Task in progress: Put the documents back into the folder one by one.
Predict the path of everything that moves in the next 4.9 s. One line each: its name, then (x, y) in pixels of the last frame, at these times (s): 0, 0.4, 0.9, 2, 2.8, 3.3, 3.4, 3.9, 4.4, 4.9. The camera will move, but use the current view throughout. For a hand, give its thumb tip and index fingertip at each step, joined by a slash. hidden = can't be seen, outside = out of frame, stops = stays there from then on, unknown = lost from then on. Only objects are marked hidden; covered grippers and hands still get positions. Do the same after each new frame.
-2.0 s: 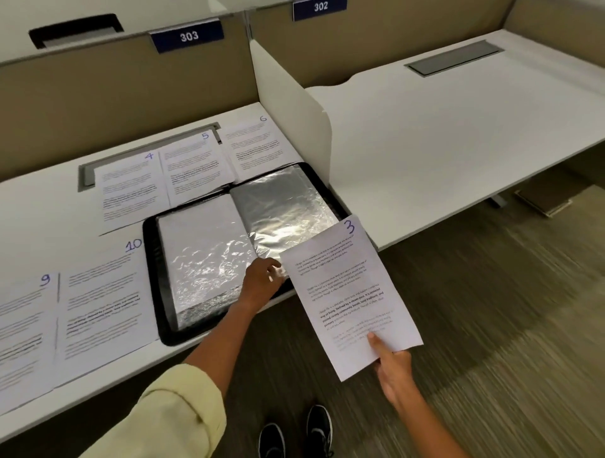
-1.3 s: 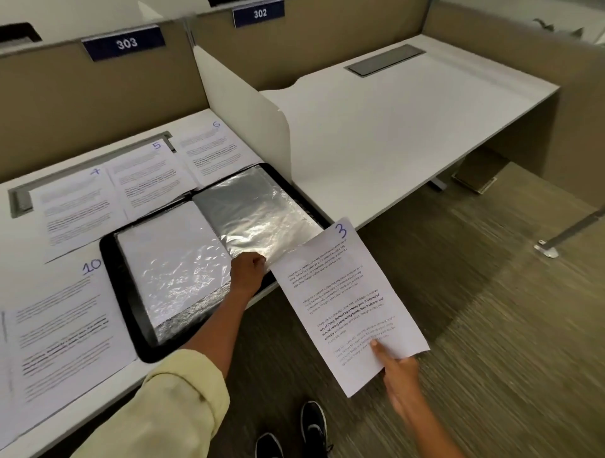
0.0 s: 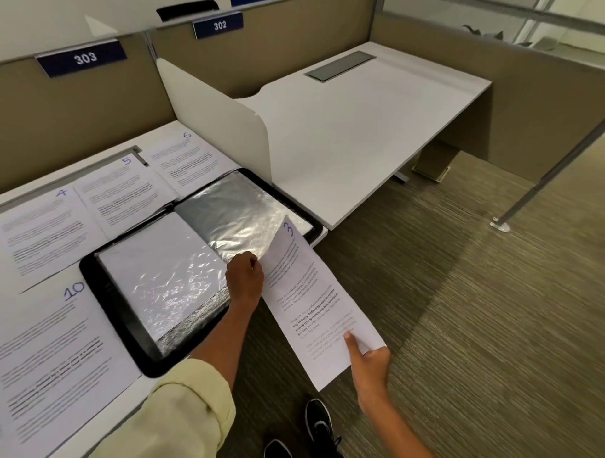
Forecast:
printed sheet numbered 3: (315, 304) (306, 307) (315, 304) (313, 294) (317, 283) (317, 283) (317, 282) (312, 284) (306, 282) (285, 271)
clear plastic sleeve: (236, 217) (239, 220) (247, 216) (256, 210) (255, 210) (251, 212) (250, 212) (247, 215) (244, 218) (242, 220)
left hand: (251, 265)/(256, 267) (256, 268)/(259, 265) (258, 265)/(259, 260) (282, 230)/(279, 236) (279, 249)/(275, 240) (262, 264)/(264, 261) (262, 264)/(265, 261) (258, 262)/(260, 261) (260, 267)/(263, 266) (256, 272)/(260, 267)
right hand: (344, 338)/(351, 330) (340, 335)/(343, 329) (349, 289)/(341, 292) (311, 259)/(304, 243) (308, 240)/(312, 238) (332, 266)/(335, 259) (342, 273)/(344, 266) (351, 310)/(351, 305) (344, 308)/(344, 300) (321, 304)/(321, 300)

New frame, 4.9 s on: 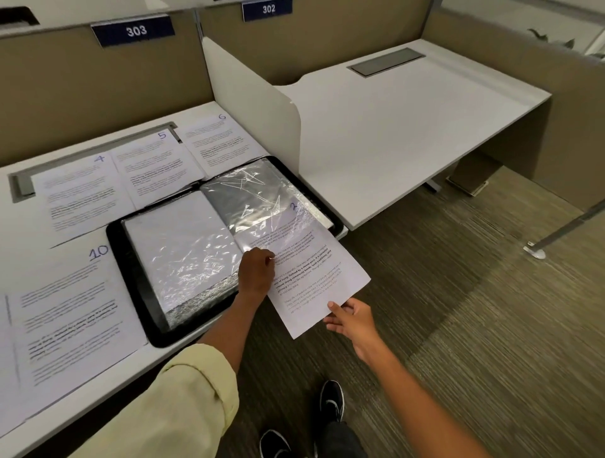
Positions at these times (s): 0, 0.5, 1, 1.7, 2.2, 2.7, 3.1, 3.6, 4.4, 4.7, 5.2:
printed sheet numbered 3: (298, 265) (291, 243) (277, 222) (264, 204) (260, 200) (262, 201) (258, 204) (223, 189) (191, 245) (195, 238) (195, 238)
clear plastic sleeve: (263, 208) (268, 212) (265, 212) (265, 216) (261, 211) (263, 213) (260, 212) (226, 197) (197, 250) (199, 243) (199, 243)
left hand: (269, 261)/(273, 257) (277, 252)/(281, 251) (278, 254)/(280, 251) (279, 254)/(281, 251) (278, 253)/(279, 251) (280, 253)/(282, 251) (279, 228)/(276, 237) (234, 199)/(241, 216) (164, 323)/(164, 322) (150, 330)/(151, 334) (109, 298)/(84, 288)
right hand: (330, 304)/(331, 299) (323, 280)/(322, 275) (307, 259)/(307, 258) (288, 239)/(287, 241) (283, 232)/(282, 236) (318, 215)/(324, 220) (308, 205)/(304, 204) (249, 215)/(240, 217) (209, 291)/(208, 278) (212, 302)/(222, 288) (159, 284)/(166, 254)

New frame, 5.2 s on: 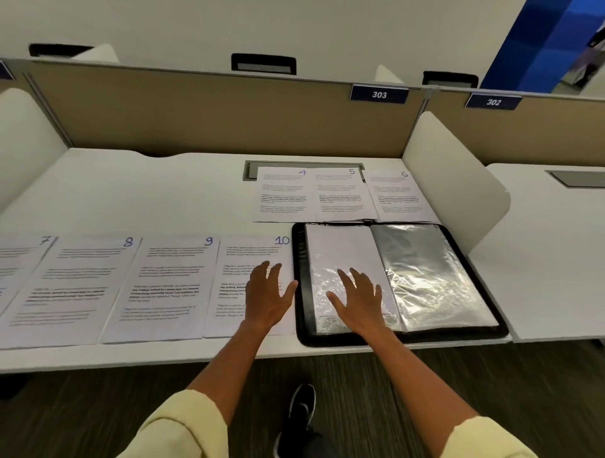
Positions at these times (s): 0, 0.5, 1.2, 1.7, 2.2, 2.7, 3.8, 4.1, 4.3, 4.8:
printed sheet numbered 4: (285, 194) (285, 194) (285, 194) (285, 194) (285, 191) (287, 181) (314, 246) (334, 279) (352, 286) (446, 323)
left hand: (294, 282)/(278, 264) (279, 232)/(262, 216) (275, 205)/(263, 190) (275, 208)/(264, 195) (274, 208)/(264, 194) (266, 194)/(251, 188) (283, 263)/(280, 268) (300, 295)/(299, 291) (322, 307)/(319, 300) (429, 362)/(414, 335)
right hand: (330, 291)/(340, 269) (304, 224)/(313, 216) (298, 199)/(307, 190) (297, 189)/(307, 185) (297, 185)/(310, 175) (301, 181)/(307, 185) (342, 246)/(352, 269) (369, 294)/(373, 315) (401, 323)/(397, 324) (474, 376)/(478, 368)

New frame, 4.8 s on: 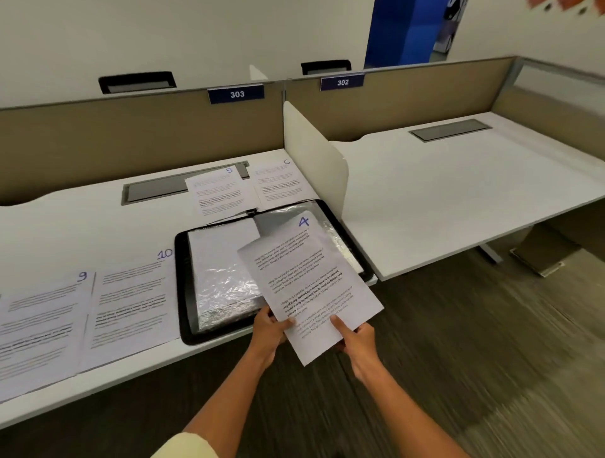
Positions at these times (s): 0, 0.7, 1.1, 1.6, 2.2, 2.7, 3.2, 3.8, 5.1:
printed sheet numbered 4: (306, 283) (371, 305) (383, 321) (381, 330) (374, 330) (373, 337) (354, 332) (333, 330) (336, 330)
clear plastic sleeve: (317, 231) (317, 231) (302, 242) stops
left hand: (297, 321)/(285, 302) (306, 298)/(304, 285) (307, 288)/(310, 283) (295, 284)/(303, 283) (305, 279)/(307, 280) (298, 279)/(302, 279) (307, 277)/(308, 282) (304, 285)/(308, 288) (331, 252)/(326, 255)
right hand: (331, 320)/(338, 313) (395, 341)/(402, 332) (406, 363)/(414, 355) (401, 375)/(410, 366) (391, 375)/(402, 367) (389, 384)/(403, 376) (371, 377)/(381, 373) (373, 356)/(374, 353) (345, 306)/(345, 276)

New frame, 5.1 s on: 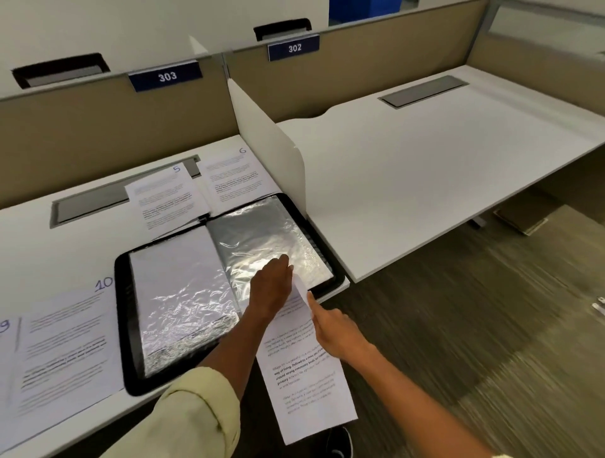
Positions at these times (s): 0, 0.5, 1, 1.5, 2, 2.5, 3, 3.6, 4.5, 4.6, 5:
printed sheet numbered 4: (301, 357) (303, 349) (304, 350) (309, 343) (309, 342) (307, 343) (304, 350) (300, 347) (298, 334) (302, 334) (291, 323)
left hand: (289, 265)/(284, 267) (297, 268)/(291, 271) (295, 276)/(291, 274) (298, 283)/(296, 274) (269, 298)/(267, 297) (267, 294)/(269, 299) (286, 288)/(285, 285) (299, 270)/(298, 271) (300, 283)/(300, 270) (292, 291)/(290, 275) (270, 299)/(271, 301)
right hand: (310, 326)/(307, 290) (314, 298)/(315, 311) (315, 296)/(311, 308) (315, 291)/(314, 305) (327, 318)/(332, 316) (351, 376)/(354, 367) (340, 383)/(346, 375) (351, 380)/(351, 362) (339, 352)/(345, 345) (344, 355)/(349, 350) (330, 349)/(335, 343)

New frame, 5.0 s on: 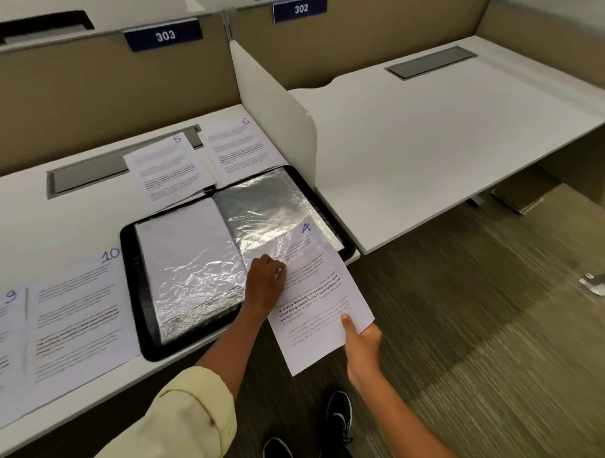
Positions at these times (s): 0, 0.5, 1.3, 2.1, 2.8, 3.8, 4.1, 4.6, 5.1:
printed sheet numbered 4: (304, 293) (299, 288) (289, 252) (274, 228) (268, 218) (237, 192) (200, 213) (186, 258) (182, 257)
clear plastic sleeve: (275, 220) (275, 221) (280, 222) (278, 222) (272, 220) (239, 198) (203, 219) (189, 265) (185, 264)
left hand: (282, 270)/(283, 271) (278, 274)/(279, 272) (282, 270)/(284, 267) (284, 272)/(286, 269) (282, 272)/(284, 270) (239, 210)/(249, 219) (192, 245)/(198, 251) (165, 325)/(149, 318) (160, 323)/(134, 314)
right hand: (343, 317)/(348, 311) (334, 327)/(332, 331) (318, 287)/(316, 286) (303, 263)/(304, 261) (297, 248)/(297, 253) (252, 232)/(245, 228) (214, 263)/(208, 248) (229, 297)/(222, 281) (223, 293)/(219, 278)

